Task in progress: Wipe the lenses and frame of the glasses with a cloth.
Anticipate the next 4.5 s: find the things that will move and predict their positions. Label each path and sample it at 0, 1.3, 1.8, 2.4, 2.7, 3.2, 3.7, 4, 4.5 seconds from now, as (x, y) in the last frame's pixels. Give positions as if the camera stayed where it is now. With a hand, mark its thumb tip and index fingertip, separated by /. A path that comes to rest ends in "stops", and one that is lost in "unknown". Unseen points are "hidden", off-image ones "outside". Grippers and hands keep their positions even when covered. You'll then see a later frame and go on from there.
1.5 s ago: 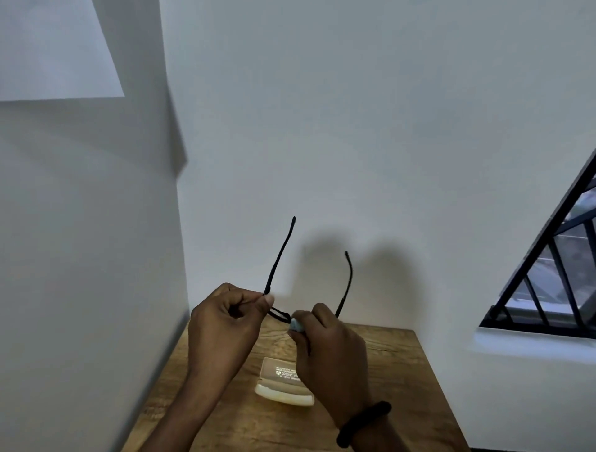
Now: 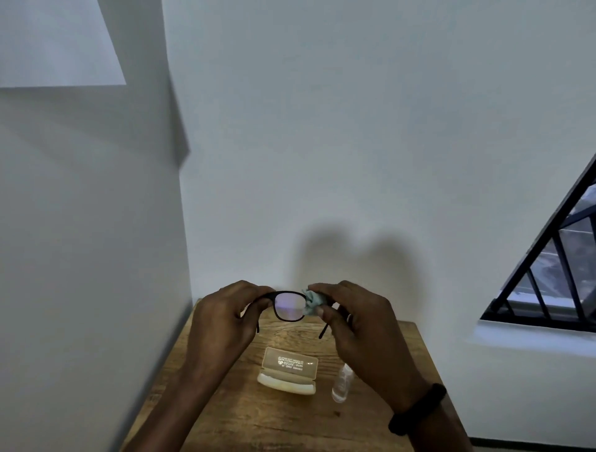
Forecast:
black-framed eyeglasses: (304, 303) (297, 304) (289, 300) (283, 312) (292, 299) (303, 296) (297, 297) (303, 299) (298, 304)
light blue cleaning cloth: (315, 302) (302, 304) (282, 324) (279, 306) (309, 310) (332, 288) (314, 313) (335, 301) (312, 313)
left hand: (264, 298)/(275, 292) (271, 300)/(280, 291) (259, 297)/(267, 288) (265, 300)/(273, 290) (248, 298)/(254, 287) (252, 301)/(257, 289) (250, 298)/(255, 288) (256, 301)/(259, 289) (256, 301)/(259, 290)
right hand: (320, 307)/(309, 287) (318, 315)/(299, 296) (301, 340)/(278, 316) (289, 311)/(278, 299) (318, 313)/(309, 307) (332, 287)/(337, 286) (316, 316)/(313, 308) (335, 303)/(337, 298) (314, 319)/(312, 312)

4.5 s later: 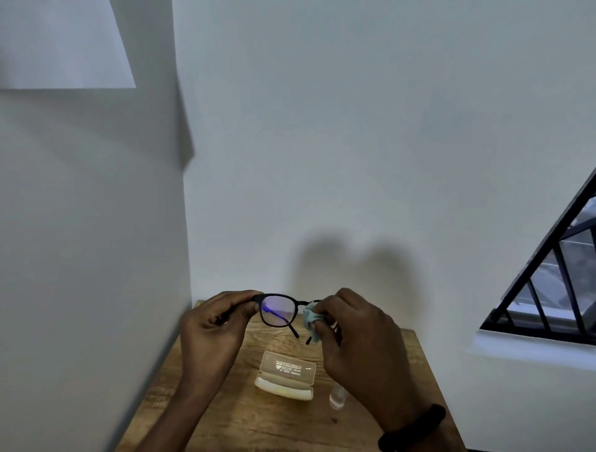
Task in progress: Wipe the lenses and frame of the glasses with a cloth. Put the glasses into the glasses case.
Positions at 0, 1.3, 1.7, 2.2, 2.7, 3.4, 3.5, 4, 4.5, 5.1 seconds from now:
black-framed eyeglasses: (298, 308) (295, 313) (288, 318) (300, 327) (303, 336) (307, 344) (308, 345) (313, 345) (325, 355) (305, 362)
light blue cleaning cloth: (312, 318) (306, 328) (357, 381) (334, 438) (337, 445) stops
left hand: (256, 304)/(259, 294) (249, 308)/(253, 297) (241, 312)/(243, 301) (257, 317)/(257, 307) (262, 326)/(260, 313) (271, 343)/(266, 325) (273, 342)/(267, 325) (270, 341)/(270, 326) (263, 354)/(267, 348) (262, 396)/(263, 380)
right hand: (314, 324)/(312, 317) (309, 331)/(306, 324) (359, 375)/(359, 379) (337, 437)/(336, 437) (360, 375)/(363, 348) (353, 348)/(347, 336) (355, 347)/(347, 335) (362, 347)/(360, 336) (364, 366)/(364, 353) (339, 375)/(336, 365)

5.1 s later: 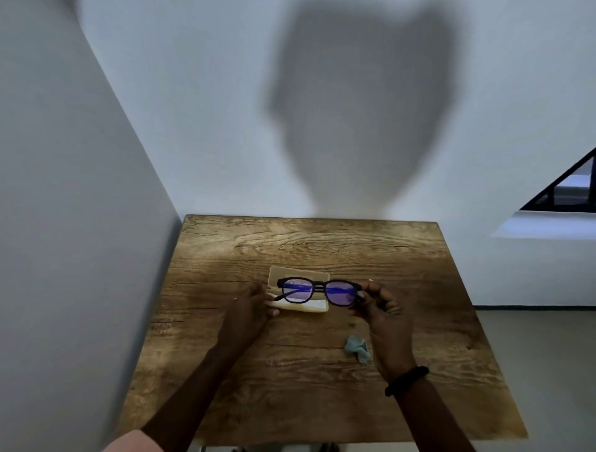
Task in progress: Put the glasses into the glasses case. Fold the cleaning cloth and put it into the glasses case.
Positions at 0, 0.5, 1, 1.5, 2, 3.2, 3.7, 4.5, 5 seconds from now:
black-framed eyeglasses: (319, 290) (292, 299) (289, 304) (290, 308) (289, 303) (297, 308) stops
light blue cleaning cloth: (358, 349) hidden hidden hidden hidden (359, 348) (359, 338) (311, 316) (319, 321)
translucent beige glasses case: (299, 290) (289, 293) (288, 294) (289, 297) (288, 296) (296, 308) stops
left hand: (275, 313)/(273, 296) (268, 315)/(268, 308) (271, 316)/(256, 293) (269, 317)/(255, 291) (270, 315)/(258, 292) (355, 349)/(358, 334) (354, 327)/(357, 328) (296, 305)/(304, 302) (318, 316)/(314, 294)
right hand: (360, 296)/(357, 286) (326, 302)/(321, 296) (325, 306)/(318, 299) (325, 314)/(316, 305) (326, 320)/(320, 294) (369, 351)/(366, 346) (374, 333)/(369, 334) (337, 306)/(330, 301) (335, 309)/(321, 306)

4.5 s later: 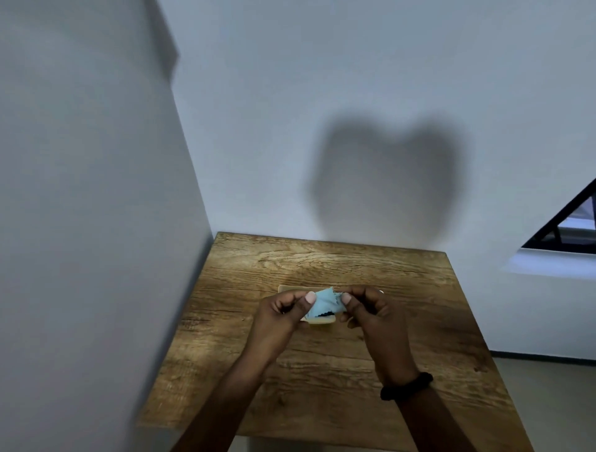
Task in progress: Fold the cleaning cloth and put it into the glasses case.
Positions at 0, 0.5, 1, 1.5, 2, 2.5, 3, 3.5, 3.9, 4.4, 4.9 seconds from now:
light blue cleaning cloth: (324, 303) (330, 297) (309, 290) (317, 286) (323, 308) (323, 310) (323, 309) (319, 295) (320, 315) (315, 331) (313, 392)
left hand: (311, 295)/(318, 295) (330, 295)/(327, 282) (293, 263)/(300, 262) (315, 269)/(316, 266) (318, 274)/(328, 278) (322, 277)/(329, 279) (311, 274)/(323, 276) (279, 270)/(287, 261) (287, 289)/(283, 270) (279, 304)/(284, 298) (282, 414)/(287, 409)
right hand: (345, 296)/(340, 291) (343, 289)/(332, 289) (340, 303)/(336, 302) (335, 286)/(338, 281) (324, 278)/(329, 273) (330, 281)/(332, 281) (333, 283)/(330, 286) (373, 284)/(362, 277) (364, 295)/(365, 276) (360, 317)/(358, 313) (347, 431)/(343, 427)

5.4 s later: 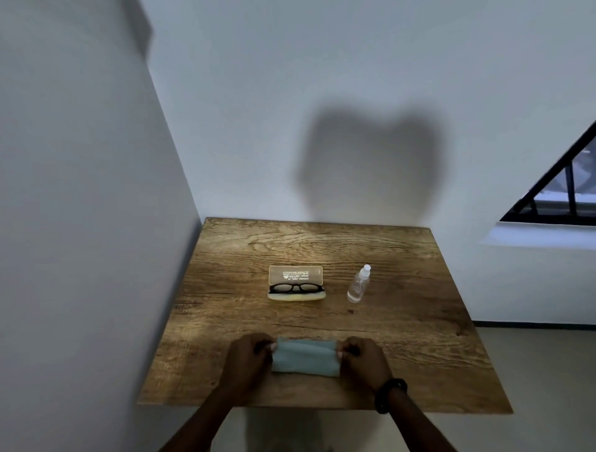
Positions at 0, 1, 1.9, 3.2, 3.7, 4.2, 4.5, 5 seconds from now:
light blue cleaning cloth: (305, 358) (310, 352) (311, 349) (318, 354) (319, 351) (322, 359) stops
left hand: (274, 344)/(279, 345) (276, 334)/(279, 330) (289, 330)/(293, 326) (308, 341)/(308, 336) (304, 337)/(311, 332) (306, 356)/(311, 351) (302, 379)/(308, 364) (313, 356)/(311, 346)
right hand: (339, 355)/(336, 355) (272, 373)/(275, 346) (304, 363)/(301, 369) (332, 347)/(328, 339) (337, 345)/(332, 333) (339, 354)/(334, 353) (338, 364)/(332, 361) (332, 359)/(332, 350)

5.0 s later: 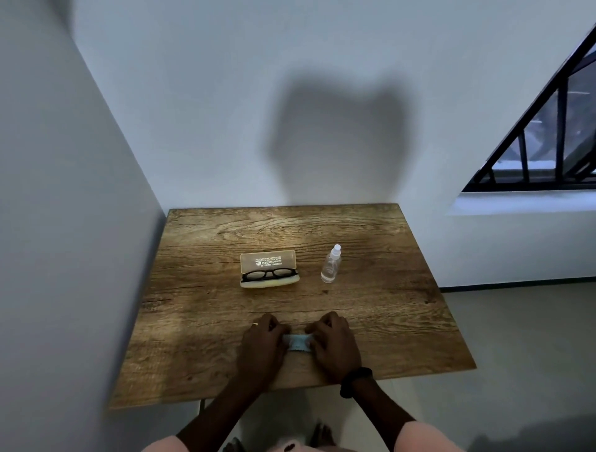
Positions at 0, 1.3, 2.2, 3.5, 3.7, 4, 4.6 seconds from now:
light blue cleaning cloth: (298, 343) (277, 251) (270, 281) (270, 288) (270, 288) (270, 288) hidden
translucent beige glasses case: (269, 268) (269, 268) (269, 268) (266, 278) (269, 281) (270, 283) (270, 290)
left hand: (290, 340)/(288, 330) (258, 245)/(257, 238) (257, 270)/(255, 266) (253, 303)/(236, 258) (255, 304)/(240, 259) (256, 301)/(240, 263) (252, 305)/(248, 287)
right hand: (309, 340)/(309, 331) (294, 245)/(297, 239) (280, 274)/(282, 272) (285, 283)/(296, 256) (284, 301)/(297, 250) (288, 302)/(290, 261) (290, 299)/(291, 286)

